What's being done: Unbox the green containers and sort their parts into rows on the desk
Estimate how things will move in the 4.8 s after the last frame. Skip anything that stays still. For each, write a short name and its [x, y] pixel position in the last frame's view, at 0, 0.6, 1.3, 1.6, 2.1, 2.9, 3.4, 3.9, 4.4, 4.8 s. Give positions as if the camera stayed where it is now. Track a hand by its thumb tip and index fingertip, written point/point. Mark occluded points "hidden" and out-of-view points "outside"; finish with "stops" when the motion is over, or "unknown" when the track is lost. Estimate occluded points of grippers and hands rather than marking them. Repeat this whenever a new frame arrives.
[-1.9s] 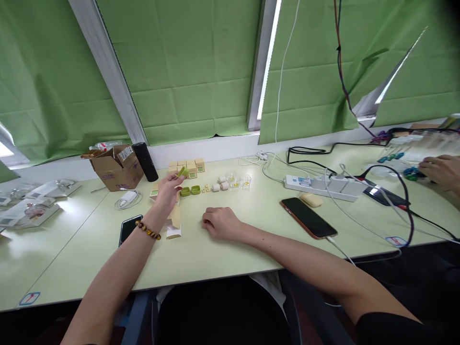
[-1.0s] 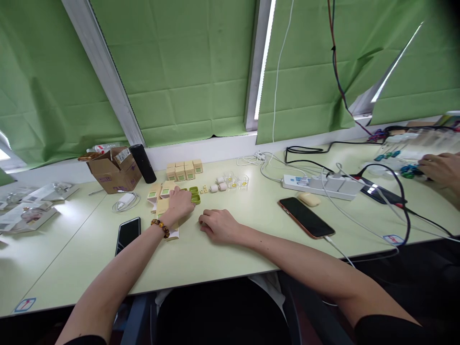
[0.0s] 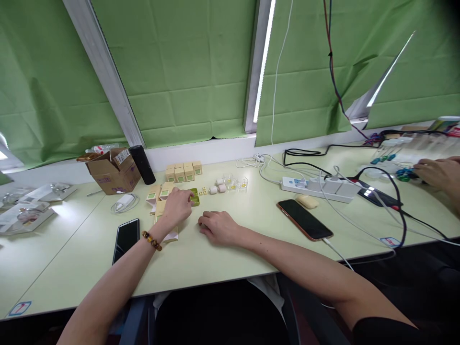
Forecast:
small tan carton with green label: [197, 167] [197, 167] [197, 167] [197, 167] [197, 167] [197, 170] [207, 193] [208, 204] stops
left hand: [192, 202]/[193, 200] [194, 219]/[197, 223] [194, 220]/[197, 224] [193, 222]/[197, 224] [192, 224]/[199, 224] [194, 221]/[198, 224] [192, 193]/[192, 193] [204, 198]/[211, 200] [211, 217]/[204, 206] [200, 218]/[199, 203]
right hand: [203, 229]/[202, 226] [217, 197]/[215, 198] [210, 173]/[208, 168] [208, 173]/[204, 164] [201, 174]/[199, 159] [200, 171]/[196, 164] [208, 183]/[215, 175] [216, 193]/[215, 189] [214, 212]/[212, 192] [220, 202]/[218, 188]

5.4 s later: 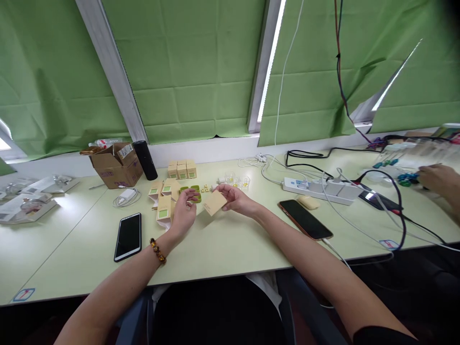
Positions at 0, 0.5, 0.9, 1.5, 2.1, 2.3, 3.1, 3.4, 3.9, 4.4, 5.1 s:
small tan carton with green label: [215, 202] [211, 202] [208, 200] [209, 201] [209, 202] [209, 202] [210, 203] [207, 200] stops
left hand: [194, 204]/[195, 192] [210, 213]/[208, 196] [204, 208]/[207, 195] [204, 209]/[210, 196] [205, 210]/[211, 197] [206, 210]/[211, 197] [204, 210]/[209, 198] [204, 209]/[202, 192] [204, 206]/[204, 191] [202, 206]/[203, 185] [198, 208]/[210, 189]
right hand: [223, 211]/[216, 193] [217, 209]/[212, 194] [214, 206]/[211, 190] [215, 207]/[211, 187] [215, 209]/[211, 187] [215, 209]/[211, 187] [218, 207]/[217, 184] [222, 190]/[224, 179] [226, 182]/[228, 178] [226, 193]/[219, 184] [213, 200]/[212, 198]

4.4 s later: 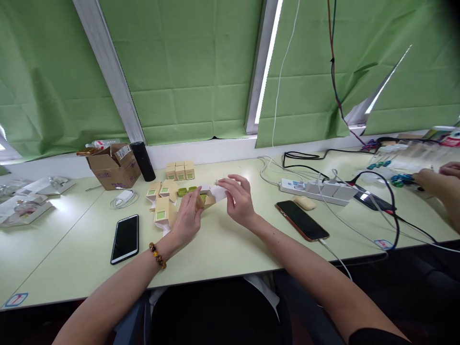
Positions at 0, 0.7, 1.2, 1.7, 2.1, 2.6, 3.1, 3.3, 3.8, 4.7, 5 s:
small tan carton with green label: [206, 199] [204, 201] [197, 196] [193, 191] [201, 189] [211, 190] [197, 190] [200, 187] [212, 189] stops
green plastic lid: hidden hidden [214, 194] [214, 206] stops
clear plastic jar shell: hidden hidden [211, 196] [215, 213] stops
left hand: [200, 208]/[201, 187] [196, 209]/[208, 190] [191, 205]/[200, 184] [194, 195]/[184, 177] [193, 193]/[200, 187] [201, 199]/[199, 187] [191, 192]/[203, 194] [194, 194]/[194, 190] [202, 205]/[201, 191] stops
right hand: [224, 194]/[217, 185] [211, 201]/[211, 200] [219, 188]/[223, 193] [217, 204]/[217, 204] [217, 196]/[213, 193] [213, 197]/[212, 191] [219, 193]/[213, 192] [214, 197]/[211, 190] [214, 197]/[210, 193] [211, 201]/[210, 194] [211, 202]/[210, 194]

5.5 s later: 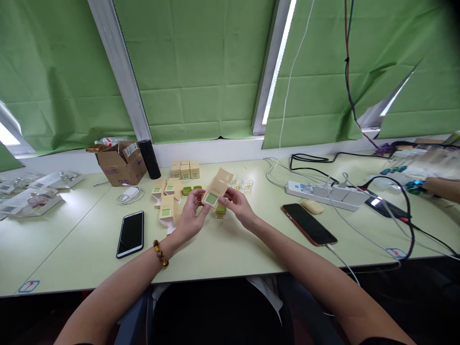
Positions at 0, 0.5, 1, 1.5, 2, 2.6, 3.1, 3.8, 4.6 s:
small tan carton with green label: [217, 189] [221, 183] [217, 189] [215, 189] [217, 189] [216, 194] [208, 196] [210, 198] [138, 199]
left hand: [209, 204]/[205, 193] [207, 213]/[207, 192] [206, 204]/[207, 197] [212, 207]/[208, 200] [211, 206]/[209, 196] [213, 205]/[210, 203] [192, 198]/[195, 200] [192, 201]/[199, 206] [137, 204]/[126, 190]
right hand: [218, 198]/[216, 192] [226, 189]/[225, 197] [221, 195]/[216, 192] [222, 194]/[215, 196] [222, 192]/[217, 192] [218, 198]/[217, 197] [223, 196]/[223, 187] stops

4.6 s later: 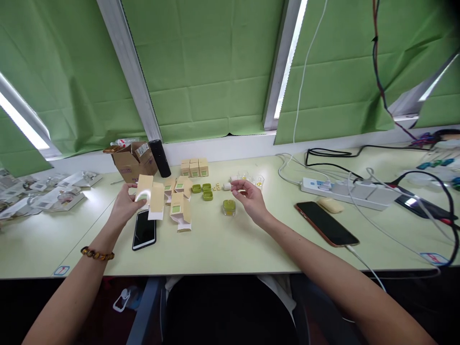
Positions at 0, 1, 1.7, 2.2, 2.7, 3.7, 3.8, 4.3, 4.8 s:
small tan carton with green label: [150, 196] [163, 207] stops
green plastic lid: [229, 205] [229, 205] [226, 204] [221, 199] [219, 202] [218, 195] [220, 194] [214, 200] [209, 196]
clear plastic jar shell: [229, 212] [229, 212] [227, 211] [226, 201] [226, 205] [224, 197] [224, 197] [219, 203] [228, 190]
white inner cup: hidden hidden hidden hidden [225, 205] hidden hidden hidden [214, 199]
left hand: [149, 200]/[140, 188] [166, 192]/[163, 182] [217, 205]/[223, 200] [226, 207]/[220, 191] [222, 216]/[224, 195] [219, 195]/[216, 192] [216, 192]/[216, 192] [213, 191]/[210, 196] [205, 192]/[205, 195]
right hand: [232, 191]/[232, 185] [236, 191]/[233, 186] [226, 216]/[227, 205] [225, 207]/[224, 194] [229, 210]/[221, 201] [221, 203]/[224, 189] [222, 201]/[224, 189] [218, 210]/[221, 193] [232, 191]/[232, 182]

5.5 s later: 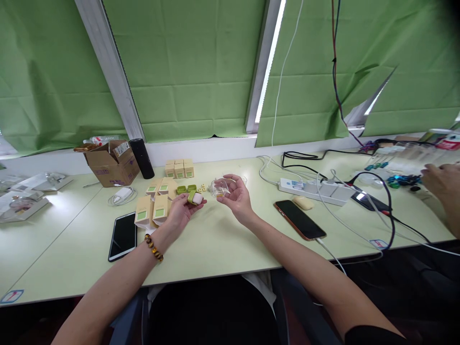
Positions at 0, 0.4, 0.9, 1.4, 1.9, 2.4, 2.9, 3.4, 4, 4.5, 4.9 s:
green plastic lid: [192, 196] [188, 195] [194, 199] [196, 202] [196, 201] [197, 203] [197, 203] [194, 197] [199, 195] [203, 193] [196, 196]
clear plastic jar shell: [220, 188] [218, 192] [220, 188] [248, 173] [247, 163] [241, 178] stops
white inner cup: [198, 198] [193, 195] [199, 202] [201, 205] [201, 204] [202, 206] [202, 207] [199, 199] [204, 198] stops
left hand: [191, 196]/[192, 194] [190, 194]/[195, 192] [192, 196]/[194, 196] [194, 197]/[194, 199] [193, 196]/[193, 199] [194, 196]/[194, 200] [193, 196]/[194, 200] [192, 193]/[191, 195] [195, 193]/[192, 195] [203, 199]/[195, 191] [207, 203]/[197, 189]
right hand: [217, 196]/[225, 179] [217, 198]/[220, 184] [229, 183]/[228, 185] [257, 163]/[251, 174] [243, 165]/[244, 165] [232, 162]/[238, 172] [229, 163]/[237, 173] [213, 177]/[215, 177] [195, 202]/[202, 191] [203, 199]/[204, 188] [205, 202]/[202, 189]

